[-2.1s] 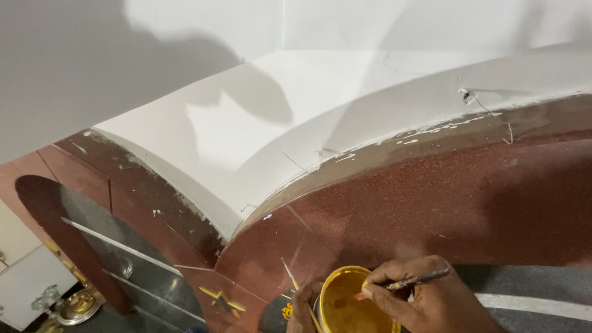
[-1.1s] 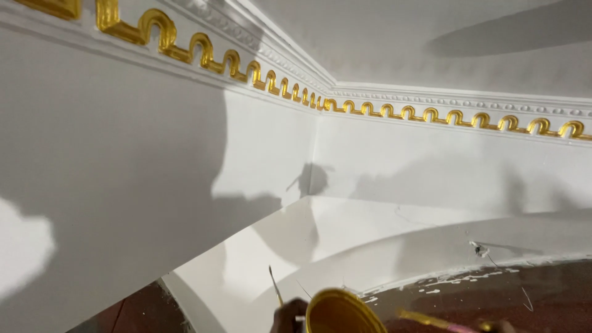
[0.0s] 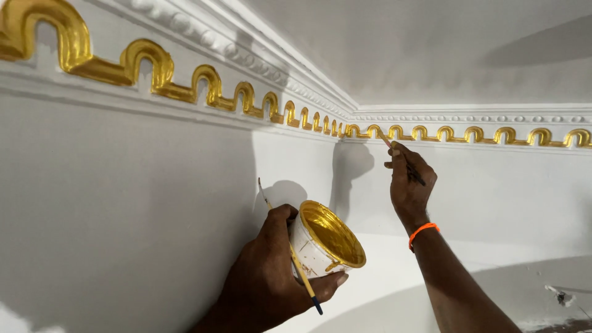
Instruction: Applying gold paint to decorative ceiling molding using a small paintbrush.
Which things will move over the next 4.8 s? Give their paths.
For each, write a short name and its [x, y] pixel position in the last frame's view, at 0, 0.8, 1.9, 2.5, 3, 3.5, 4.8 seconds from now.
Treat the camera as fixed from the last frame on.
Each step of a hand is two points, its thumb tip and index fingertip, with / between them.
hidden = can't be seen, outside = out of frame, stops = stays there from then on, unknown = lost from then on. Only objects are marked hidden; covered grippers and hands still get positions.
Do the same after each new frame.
white tub of gold paint: [326, 241] [329, 230] stops
pink and black paintbrush: [401, 157] [383, 151] [382, 154] [385, 154] [382, 150] [384, 150] [376, 154]
thin yellow paintbrush with blue end: [291, 250] [296, 240] [297, 241] [298, 240] [295, 239] stops
left hand: [340, 281]/[296, 207] [343, 268]/[297, 203] [342, 271]/[296, 207] stops
right hand: [397, 152]/[393, 145] [381, 148]/[377, 138] [379, 151]/[377, 143] [382, 153]/[379, 143] [379, 151]/[375, 140] [380, 149]/[378, 138] [372, 153]/[374, 145]

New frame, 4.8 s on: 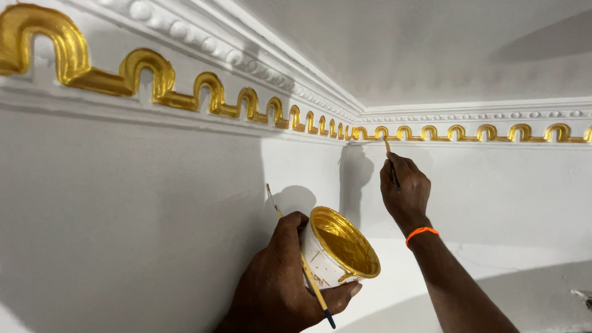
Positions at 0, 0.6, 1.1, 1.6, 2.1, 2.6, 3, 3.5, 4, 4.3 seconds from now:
pink and black paintbrush: [391, 163] [405, 162] [413, 162] [463, 173] [372, 206] [466, 208] [423, 167] [410, 165] stops
left hand: [351, 291]/[301, 215] [350, 291]/[300, 214] [349, 292]/[300, 216] [356, 292]/[307, 216] [350, 290]/[305, 227] [353, 283]/[306, 219] [361, 281]/[312, 212] [364, 282]/[317, 212] stops
right hand: [388, 162]/[389, 153] [401, 159]/[402, 151] [410, 160]/[409, 153] [461, 161]/[447, 161] [366, 204]/[354, 212] [462, 202]/[443, 206] [423, 176]/[422, 163] [403, 167]/[409, 153] [404, 163]/[410, 148] [403, 161]/[408, 148]

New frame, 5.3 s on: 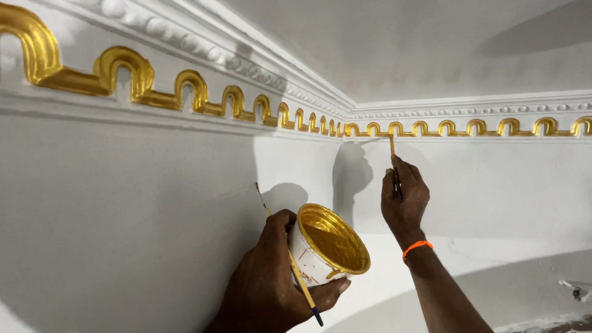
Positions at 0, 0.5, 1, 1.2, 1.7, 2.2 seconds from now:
pink and black paintbrush: [396, 167] [399, 160] [403, 159] [404, 158] [411, 163] [419, 162]
right hand: [391, 171]/[394, 157] [394, 161]/[393, 147] [398, 158]/[401, 145] [398, 158]/[403, 147] [405, 163]/[409, 153] [416, 162]/[416, 153]

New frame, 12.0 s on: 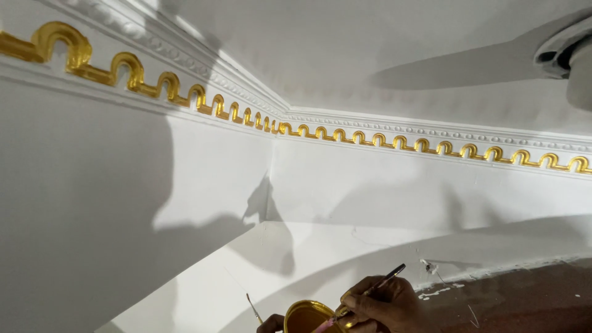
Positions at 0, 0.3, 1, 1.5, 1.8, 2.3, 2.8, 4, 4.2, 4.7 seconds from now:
white tub of gold paint: hidden [301, 292] [270, 224] [275, 221] [277, 222] [274, 221] [275, 223] [267, 222] stops
pink and black paintbrush: [359, 299] [346, 267] [370, 153] [367, 152] [370, 151] [370, 149] [374, 149] [387, 151] [381, 148] [372, 146]
thin yellow paintbrush with blue end: hidden [256, 287] [237, 229] [242, 226] [243, 226] [241, 225] [242, 226] [231, 223] stops
right hand: [354, 297]/[349, 300] [356, 257]/[350, 260] [367, 154]/[368, 150] [363, 152]/[365, 148] [365, 151]/[366, 147] [366, 149]/[367, 144] [369, 148]/[371, 144] [386, 141]/[383, 143] [379, 140]/[378, 140] [370, 140]/[369, 140]

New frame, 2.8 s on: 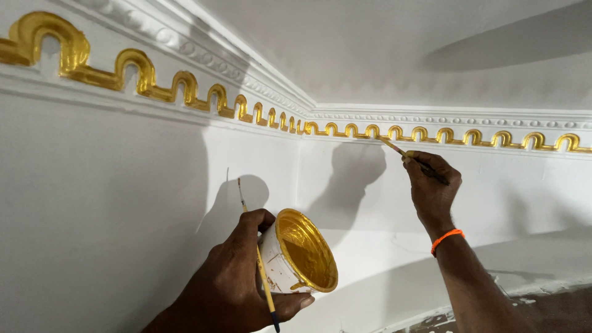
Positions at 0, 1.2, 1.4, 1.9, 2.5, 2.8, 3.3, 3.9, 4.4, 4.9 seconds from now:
pink and black paintbrush: [414, 161] [431, 163] [423, 159] [412, 157] [410, 156] [407, 157] [405, 163] [407, 157] stops
thin yellow paintbrush with blue end: [259, 256] [248, 252] [247, 251] [251, 252] [253, 252] [251, 252] stops
left hand: [303, 303]/[270, 219] [294, 296]/[262, 222] stops
right hand: [408, 160]/[409, 155] [429, 151]/[425, 153] [421, 150]/[418, 150] [409, 151]/[408, 150] [406, 151]/[406, 149] [403, 154]/[405, 149] [401, 160]/[402, 155] [403, 156]/[404, 150] [404, 155]/[407, 147] [399, 154]/[403, 152]

